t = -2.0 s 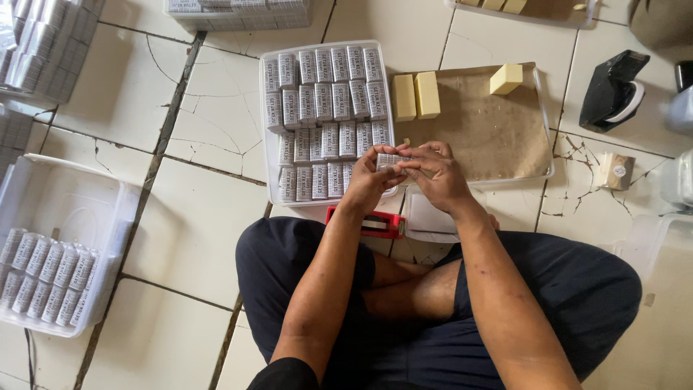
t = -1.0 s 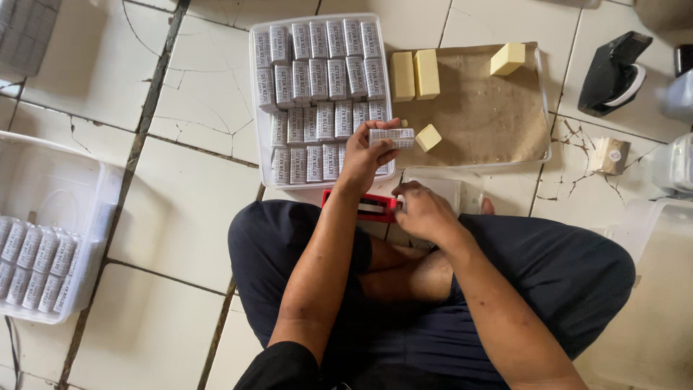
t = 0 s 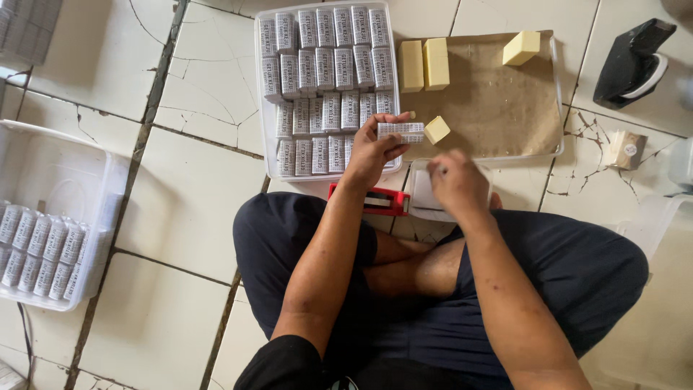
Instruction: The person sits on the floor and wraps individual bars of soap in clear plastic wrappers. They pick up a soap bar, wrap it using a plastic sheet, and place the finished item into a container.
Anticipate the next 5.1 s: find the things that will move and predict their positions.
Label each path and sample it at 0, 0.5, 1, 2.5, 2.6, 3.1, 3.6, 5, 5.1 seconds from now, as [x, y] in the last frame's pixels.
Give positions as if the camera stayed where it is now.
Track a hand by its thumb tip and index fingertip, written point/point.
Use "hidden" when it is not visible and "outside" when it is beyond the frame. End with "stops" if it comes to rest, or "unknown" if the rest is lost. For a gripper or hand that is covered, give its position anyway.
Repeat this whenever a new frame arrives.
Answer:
wrapped soap bar with printed label: [401, 132] [414, 142] [411, 139] [416, 137] [415, 134] [404, 129] [414, 136] [422, 132] [419, 131]
left hand: [400, 137]/[393, 119] [412, 148]/[407, 129] [418, 145]/[410, 126] [421, 143]/[414, 128] [419, 140]/[411, 125] [404, 135]/[396, 120] [413, 140]/[407, 125] [409, 155]/[418, 106] [410, 132]/[396, 106]
right hand: [435, 173]/[433, 164] [421, 152]/[419, 120] [419, 143]/[426, 116] [425, 139]/[436, 117] [417, 138]/[431, 116] [422, 141]/[435, 116] [439, 131]/[440, 130] [427, 135]/[428, 133] [426, 136]/[426, 129]

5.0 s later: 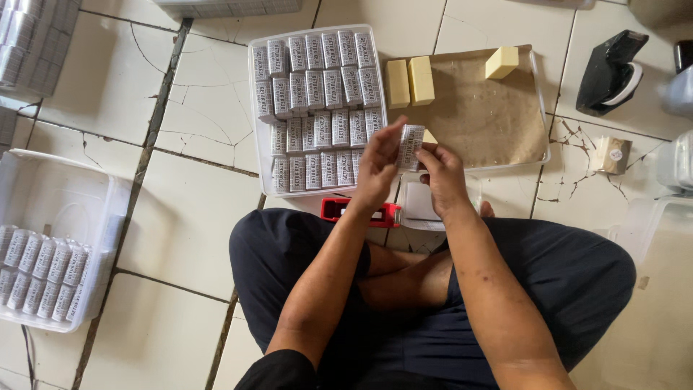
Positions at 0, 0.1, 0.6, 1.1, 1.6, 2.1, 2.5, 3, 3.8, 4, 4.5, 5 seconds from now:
wrapped soap bar with printed label: [409, 147] [407, 146] [300, 136] [309, 131] stops
yellow soap bar: [429, 138] [429, 138] [429, 138] [429, 138] [429, 138] [427, 142] [427, 139] [439, 130] [387, 149] [392, 146] [385, 151] [391, 149]
printed plastic wrapper: hidden hidden hidden hidden [427, 162] [368, 137] [373, 139] [375, 142] [390, 139] [393, 138] [385, 150] [391, 150]
left hand: [397, 169]/[402, 123] [398, 147]/[383, 124] [300, 138]/[292, 137] [305, 137]/[297, 128] [347, 132]/[342, 118] [357, 132]/[357, 127] [364, 133]/[363, 125] [367, 135]/[368, 126] [377, 136]/[384, 129] [396, 155]/[387, 130] [397, 155]/[389, 135] [397, 160]/[388, 136]
right hand: [414, 150]/[416, 148] [413, 151]/[413, 145] [432, 177]/[435, 181] [428, 191]/[423, 185] [436, 163]/[442, 157] [424, 142]/[432, 128] [430, 138]/[435, 130] [443, 126]/[447, 126] [394, 164]/[389, 154] [396, 161]/[388, 145] [393, 150]/[392, 145] [395, 151]/[395, 129]

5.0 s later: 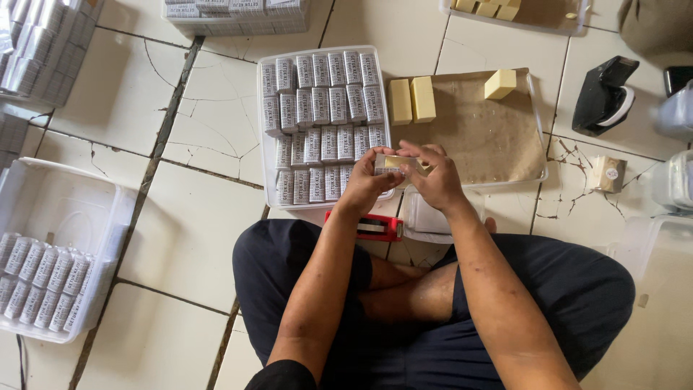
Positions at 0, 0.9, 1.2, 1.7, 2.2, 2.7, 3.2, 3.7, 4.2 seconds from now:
yellow soap bar: [395, 164] [390, 162] [394, 163] [388, 158] [385, 159] [393, 162] [408, 169] stops
printed plastic wrapper: [395, 165] [390, 162] [394, 163] [388, 158] [385, 159] [393, 162] [408, 169] stops
left hand: [401, 174]/[393, 151] [396, 166]/[391, 149] [395, 169]/[390, 152] [387, 162]/[380, 145] [385, 162]/[379, 145] [392, 168]/[386, 151] [413, 176]/[407, 160] [406, 171]/[398, 155] [408, 187]/[420, 152]
right hand: [400, 166]/[400, 144] [398, 177]/[393, 165] [401, 177]/[401, 144] [394, 229]/[390, 225] [412, 232]/[411, 231] [409, 189]/[410, 181] [417, 171]/[422, 153] [409, 166]/[422, 150] [415, 162]/[420, 168]

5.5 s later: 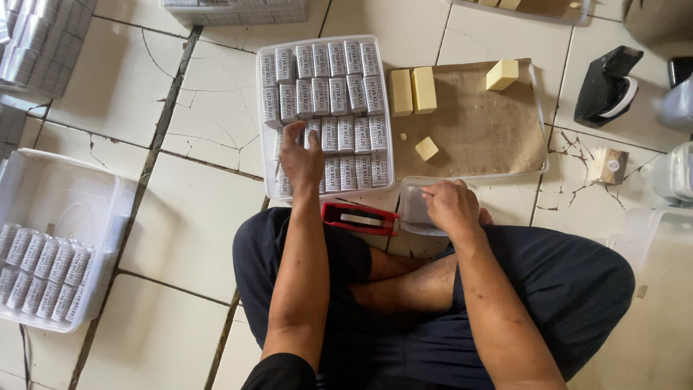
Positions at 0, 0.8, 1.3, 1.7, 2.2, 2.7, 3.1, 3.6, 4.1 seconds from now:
yellow soap bar: [427, 148] [427, 148] [427, 148] [422, 148] [394, 148] [388, 155] [392, 157] [384, 156] [385, 157]
printed plastic wrapper: hidden [369, 145] [354, 140] [366, 144] [384, 155] [389, 146] [393, 149] [385, 156] [386, 157]
left hand: [314, 134]/[304, 124] [369, 144]/[366, 136] [354, 133]/[349, 130] [366, 140]/[362, 130] [369, 144]/[369, 140] [391, 154]/[388, 136] [399, 165]/[390, 139] [395, 163]/[388, 147] [399, 166]/[391, 145]
right hand: [425, 197]/[426, 194] [432, 186]/[440, 171] [404, 187]/[404, 182] [415, 160]/[427, 143] [400, 161]/[398, 147] [393, 173]/[391, 161] [399, 166]/[395, 144] [393, 162]/[391, 158] [396, 160]/[393, 152]

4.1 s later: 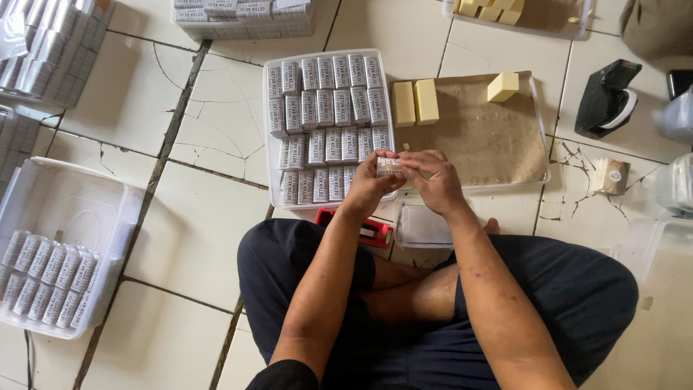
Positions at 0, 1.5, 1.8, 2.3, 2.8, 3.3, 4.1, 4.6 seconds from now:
yellow soap bar: [391, 167] [386, 158] [387, 159] [385, 160] [394, 162] [403, 164] [396, 160] [413, 164]
printed plastic wrapper: [391, 167] [386, 158] [386, 159] [385, 160] [394, 162] [403, 164] [396, 160] [413, 164]
left hand: [403, 176]/[396, 155] [388, 163]/[382, 146] [390, 164]/[383, 148] [387, 165]/[381, 148] [395, 167]/[388, 150] [405, 172]/[396, 156] [397, 167]/[388, 153] [400, 177]/[398, 138]
right hand: [401, 169]/[397, 162] [405, 221]/[402, 201] [385, 236]/[383, 234] [407, 237]/[409, 236] [410, 184]/[409, 177] [414, 173]/[418, 152] [402, 173]/[415, 150] [415, 166]/[416, 165]

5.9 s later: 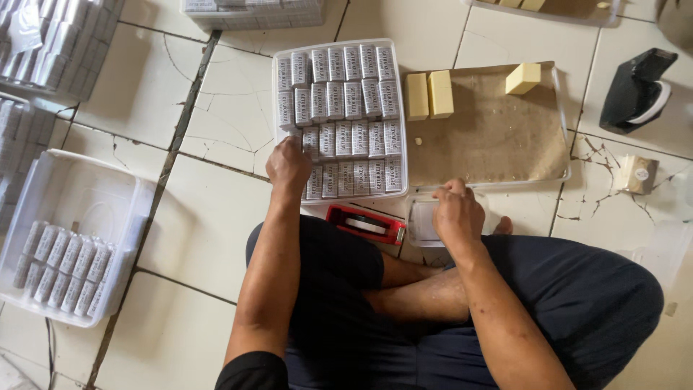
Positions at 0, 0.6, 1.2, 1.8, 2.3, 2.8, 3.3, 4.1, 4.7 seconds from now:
printed plastic wrapper: hidden [426, 221] [430, 215] [431, 216] [414, 160] [381, 150] [378, 146] [373, 145] [394, 157]
stack of yellow soap bars: [441, 94] [441, 94] [441, 94] [441, 94] [441, 94] [435, 96] [443, 86] [434, 164] [433, 168]
left hand: [307, 153]/[303, 148] [382, 158]/[377, 142] [385, 155]/[383, 138] [390, 157]/[390, 140] [412, 156]/[413, 147] [379, 146]/[378, 140] [378, 142]/[376, 136] [367, 141]/[366, 136] [381, 150]/[384, 143]
right hand: [438, 211]/[436, 201] [437, 208]/[436, 211] [446, 200]/[442, 200] [449, 202]/[442, 201] [430, 155]/[436, 136] [438, 129]/[432, 65] [437, 110]/[453, 52] [440, 160]/[440, 149] [447, 151]/[451, 141]

